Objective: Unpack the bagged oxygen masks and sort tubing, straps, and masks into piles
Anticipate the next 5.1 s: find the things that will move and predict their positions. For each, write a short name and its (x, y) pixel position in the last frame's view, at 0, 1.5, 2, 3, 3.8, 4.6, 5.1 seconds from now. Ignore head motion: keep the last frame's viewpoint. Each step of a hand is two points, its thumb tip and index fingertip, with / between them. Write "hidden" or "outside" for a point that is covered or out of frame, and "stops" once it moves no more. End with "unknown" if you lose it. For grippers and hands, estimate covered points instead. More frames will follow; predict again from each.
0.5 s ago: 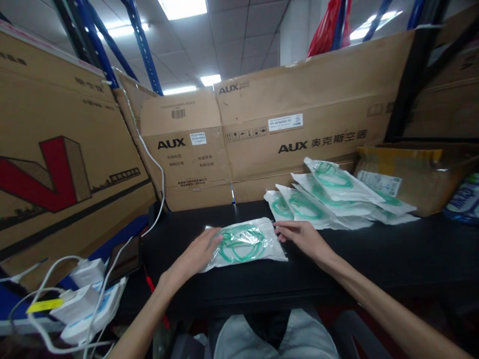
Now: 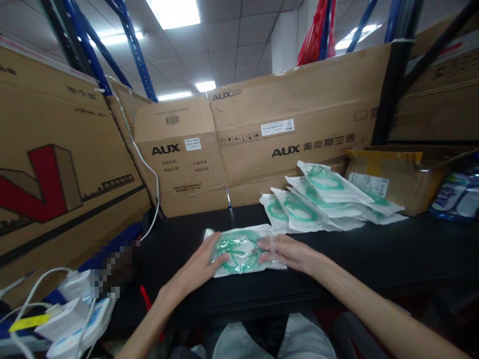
white and clear mask pouch: (243, 249) (237, 217) stops
coiled green tubing: (242, 249) (303, 259) (266, 263) (264, 280) (262, 279) (271, 218) (222, 194)
clear green oxygen mask: (227, 253) (272, 247) (241, 253) (240, 265) (224, 269) (237, 260) (235, 269)
green elastic strap: hidden (294, 259) (258, 265) (257, 271) (247, 258) (254, 255) (251, 253)
left hand: (227, 255)/(222, 234) (260, 222)/(254, 211) (251, 232)/(247, 231) (249, 263)/(250, 263) (231, 244)/(228, 253) (252, 231)/(245, 227) (223, 200)/(228, 205)
right hand: (256, 245)/(256, 246) (310, 253)/(316, 259) (275, 255)/(276, 254) (261, 258)/(254, 267) (271, 259)/(278, 251) (272, 200)/(262, 201) (225, 178)/(227, 180)

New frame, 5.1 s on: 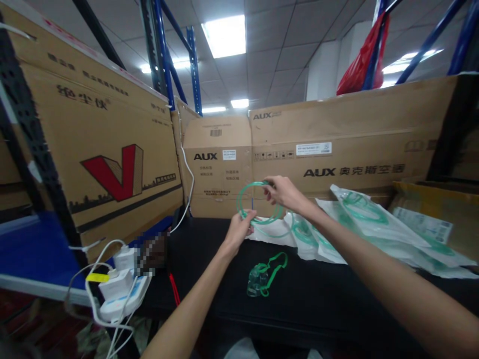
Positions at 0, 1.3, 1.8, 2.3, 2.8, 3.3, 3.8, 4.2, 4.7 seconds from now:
coiled green tubing: (259, 202) (217, 226) stops
clear green oxygen mask: (258, 279) (258, 279) (269, 260) (283, 254) (293, 263) (287, 269) (296, 265) (287, 270) (300, 261)
green elastic strap: (275, 267) (275, 269) (285, 276) (294, 306) (260, 289) (283, 315) (283, 325) (296, 326) (304, 328)
left hand: (254, 209)/(256, 214) (252, 251)/(250, 254) (273, 265)/(275, 255) (285, 266)/(287, 270) (262, 261)/(266, 268) (278, 268)/(280, 272) (273, 280)/(275, 287) (277, 269)/(281, 277) (277, 280)/(276, 291)
right hand: (260, 189)/(260, 191) (283, 257)/(279, 262) (276, 263)/(272, 261) (285, 260)/(282, 255) (295, 262)/(290, 260) (290, 274)/(285, 262) (295, 268)/(292, 259) (288, 277)/(284, 264) (301, 264)/(300, 257)

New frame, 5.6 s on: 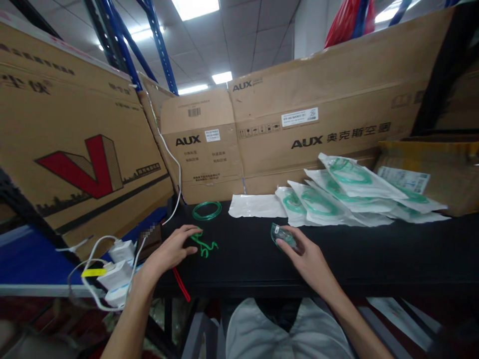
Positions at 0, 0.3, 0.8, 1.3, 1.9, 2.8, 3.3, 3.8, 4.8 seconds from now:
clear green oxygen mask: (283, 235) (278, 239) (279, 238) (277, 243) (284, 245) (285, 246) (282, 252) (280, 245) (255, 231)
small metal nose clip: hidden hidden (270, 235) (269, 241) (279, 240) (282, 240) (277, 247) (270, 241) (227, 253)
left hand: (197, 248)/(203, 234) (203, 251)/(205, 246) (268, 230)/(270, 241) (271, 242)/(273, 241) (276, 237)/(274, 237) (282, 244)/(283, 247) (282, 256)/(285, 241) (274, 249)/(277, 237) (232, 262)/(233, 254)
right hand: (278, 240)/(278, 230) (275, 245)/(275, 232) (277, 245)/(276, 229) (277, 245)/(274, 233) (282, 239)/(277, 234) (283, 240)/(276, 232) (281, 238)/(274, 242) (278, 249)/(273, 238) (256, 236)/(253, 226)

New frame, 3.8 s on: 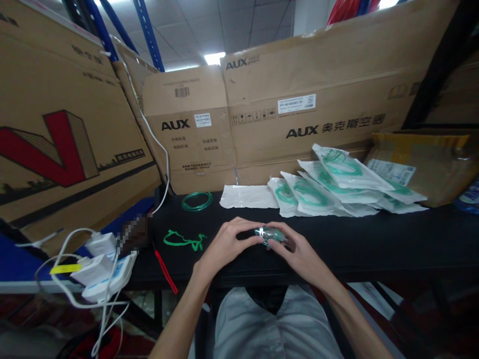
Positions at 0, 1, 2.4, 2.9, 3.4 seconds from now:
clear green oxygen mask: (271, 236) (246, 223) (229, 215) (226, 218) (226, 218)
small metal nose clip: (260, 232) (216, 245) stops
left hand: (264, 240)/(269, 228) (221, 254)/(223, 246) (239, 212)/(237, 210) (277, 195)/(268, 194) (306, 196)/(300, 191)
right hand: (269, 241)/(264, 229) (247, 228)/(243, 217) unknown

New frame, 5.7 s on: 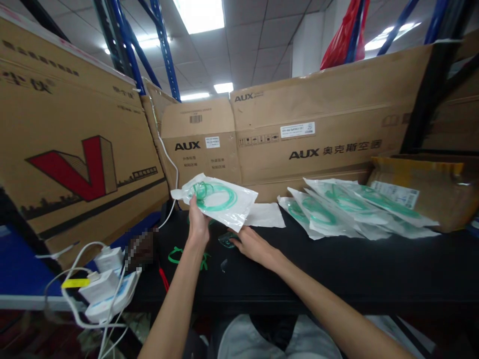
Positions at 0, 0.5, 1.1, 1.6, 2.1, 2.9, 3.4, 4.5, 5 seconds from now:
white and clear mask pouch: (217, 199) (228, 202) (239, 203) (242, 203) (253, 208) (262, 212) (256, 213) (261, 215) (261, 215)
coiled green tubing: (217, 196) (227, 199) (238, 200) (244, 204) (260, 212) (404, 199) (388, 206) (307, 257) (316, 264)
clear green oxygen mask: (201, 190) (212, 191) (224, 192) (230, 193) (245, 201) (333, 193) (319, 209) (276, 244) (289, 252)
green elastic strap: hidden hidden hidden hidden hidden (323, 192) (317, 220) (273, 276) (277, 281)
left hand: (196, 196)/(205, 192) (200, 195)/(213, 189) (213, 195)/(221, 192) (220, 196)/(230, 198) (227, 200)/(237, 205) (251, 206)/(248, 206) (274, 218)/(270, 211) (286, 256)/(288, 245) (294, 261)/(298, 251)
right hand: (228, 241)/(225, 233) (254, 228)/(254, 234) (267, 220)/(268, 230) (270, 218)/(270, 218) (274, 213)/(274, 218) (416, 209)/(417, 219) (397, 213)/(389, 231) (293, 249)/(287, 247) (304, 247)/(303, 256)

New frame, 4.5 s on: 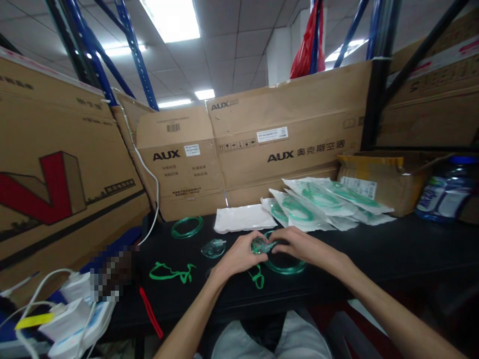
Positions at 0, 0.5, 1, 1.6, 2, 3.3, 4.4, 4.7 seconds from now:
coiled green tubing: (285, 254) (293, 261) (284, 257) (285, 260) hidden (187, 225) (192, 226) (192, 226)
clear green oxygen mask: (259, 245) (271, 251) (254, 250) (258, 249) (255, 244) (251, 253) (250, 246) (268, 236)
green elastic strap: (258, 277) (261, 282) (256, 289) (250, 292) (247, 287) (244, 275) (241, 264) (250, 244)
left hand: (268, 256)/(270, 245) (275, 260)/(278, 250) (262, 241)/(261, 246) (269, 249)/(266, 244) (264, 238)/(258, 231) (182, 218)/(178, 216) (242, 245)/(246, 241) (235, 241)/(242, 238)
right hand: (274, 248)/(269, 247) (284, 245)/(284, 254) (284, 243)/(272, 240) (302, 250)/(300, 251) unknown

